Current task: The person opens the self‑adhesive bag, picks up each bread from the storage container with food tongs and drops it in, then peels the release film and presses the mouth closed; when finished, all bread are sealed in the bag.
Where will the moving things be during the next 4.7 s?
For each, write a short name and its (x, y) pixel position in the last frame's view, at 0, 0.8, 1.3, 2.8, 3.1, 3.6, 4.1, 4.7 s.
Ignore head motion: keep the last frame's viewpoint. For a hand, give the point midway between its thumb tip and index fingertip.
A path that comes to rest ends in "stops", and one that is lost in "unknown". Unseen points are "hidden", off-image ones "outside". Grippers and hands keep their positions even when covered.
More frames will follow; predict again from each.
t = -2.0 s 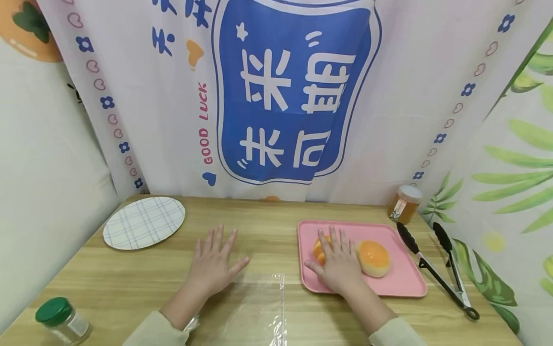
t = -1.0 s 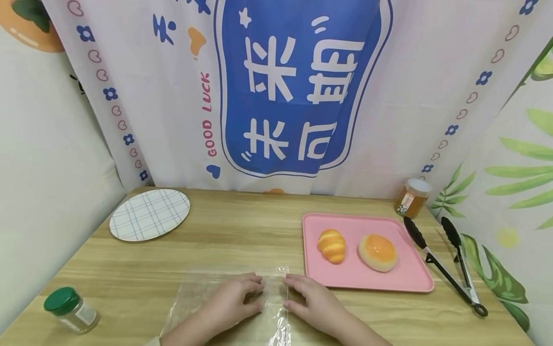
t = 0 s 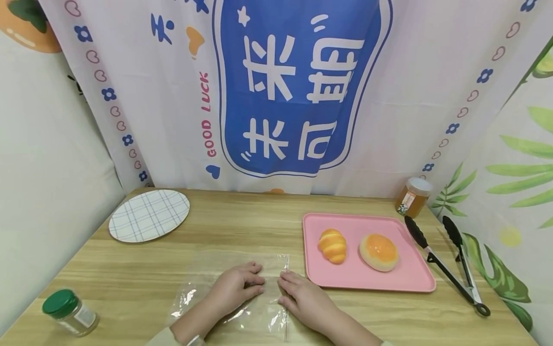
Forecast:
clear plastic self-adhesive bag: (232, 294) (235, 286) (232, 281) (246, 276) stops
metal food tongs with black tips: (449, 266) (449, 266) (449, 266) (449, 266) (446, 260) (447, 261) (435, 268) (418, 278)
left hand: (257, 285) (251, 266) (253, 268) (251, 255) stops
right hand: (271, 288) (267, 290) (268, 291) (438, 249) (442, 255) (442, 259) (432, 270) (422, 280)

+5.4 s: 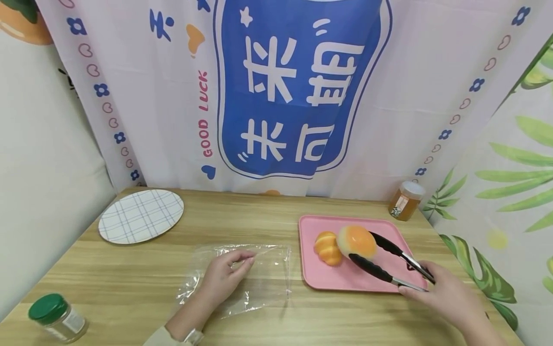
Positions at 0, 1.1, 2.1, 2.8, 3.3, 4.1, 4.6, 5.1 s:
round bun with orange top: (357, 243) (275, 279) (253, 283) (254, 281) hidden hidden (212, 283) (208, 278)
metal food tongs with black tips: (400, 269) (322, 277) (302, 281) (296, 280) (287, 278) (283, 277) (278, 280) (275, 282)
left hand: (248, 258) (251, 261) (256, 260) (259, 264) stops
right hand: (399, 274) (323, 277) (298, 282) (293, 280) (286, 278) (283, 278) (277, 282) (274, 283)

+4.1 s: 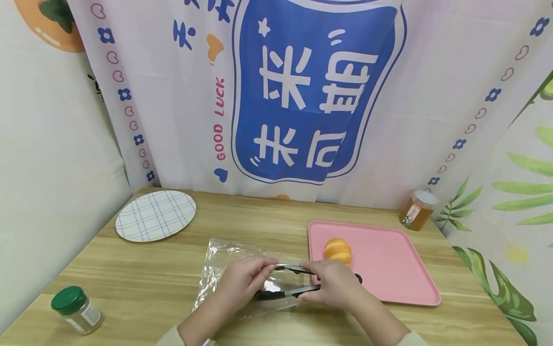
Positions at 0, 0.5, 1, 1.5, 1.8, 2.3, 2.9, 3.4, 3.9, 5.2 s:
striped croissant: (338, 253) (338, 253) (338, 253) (338, 253) (338, 253) (338, 253) (338, 254) (330, 256) (303, 277) (278, 275)
metal food tongs with black tips: (292, 282) (287, 284) (284, 286) (295, 279) (322, 275) (376, 259) (384, 265) (378, 270) (353, 278) (325, 279)
right hand: (292, 282) (286, 286) (283, 287) (296, 280) (323, 278) (375, 264) (381, 269) (377, 274) (352, 279) (323, 280)

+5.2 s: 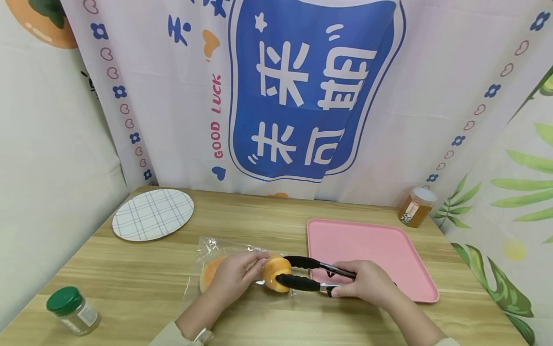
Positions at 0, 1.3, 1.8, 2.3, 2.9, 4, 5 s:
striped croissant: (276, 274) (262, 277) (263, 277) (263, 277) (263, 277) (263, 277) (267, 268)
metal food tongs with black tips: (324, 277) (306, 279) (336, 277) (400, 264) (449, 268) (456, 272) (462, 283)
left hand: (260, 258) (260, 258) (260, 259) (260, 258) (260, 259) (260, 258) (262, 247)
right hand: (322, 278) (306, 282) (336, 279) (401, 269) (448, 267) (439, 260) (285, 287)

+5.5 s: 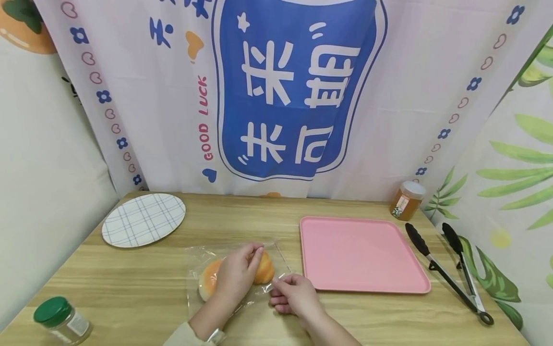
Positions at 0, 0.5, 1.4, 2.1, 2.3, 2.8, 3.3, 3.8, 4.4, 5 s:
clear plastic self-adhesive bag: (236, 279) (240, 279) (242, 276) (267, 258) (272, 246) (275, 247) (270, 253) stops
round bun with orange top: (215, 281) (226, 286) (228, 286) (264, 286) (269, 270) (273, 272) (269, 276) stops
striped croissant: (261, 267) (259, 267) (259, 266) (270, 246) (273, 241) (273, 242) (268, 247) (269, 250) (269, 257) (271, 257)
left hand: (256, 247) (248, 225) (252, 240) (231, 229) (238, 228) (231, 228) (225, 236) (224, 237) (226, 230) (224, 232)
right hand: (266, 282) (269, 284) (271, 280) (298, 242) (299, 237) (308, 231) (305, 237) (306, 237) (308, 230) (311, 227)

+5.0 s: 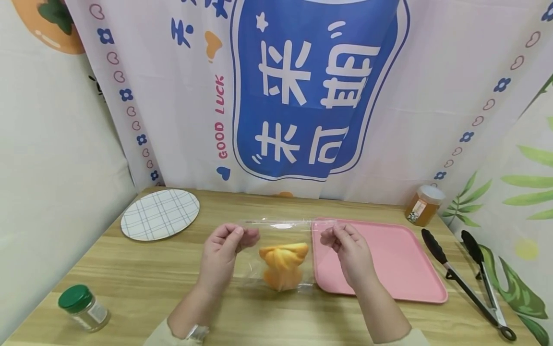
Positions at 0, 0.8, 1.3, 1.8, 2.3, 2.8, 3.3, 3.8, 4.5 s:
striped croissant: (283, 257) (287, 256) (272, 259) (273, 260) (276, 262) (281, 262) (286, 261) (286, 257) (285, 256)
left hand: (237, 230) (247, 226) (254, 229) (257, 231) (256, 231) (253, 228) (249, 226) (245, 225) (242, 224)
right hand: (324, 229) (311, 220) (254, 226) (255, 226) (255, 226) (264, 223) (289, 221) (316, 219) (354, 220)

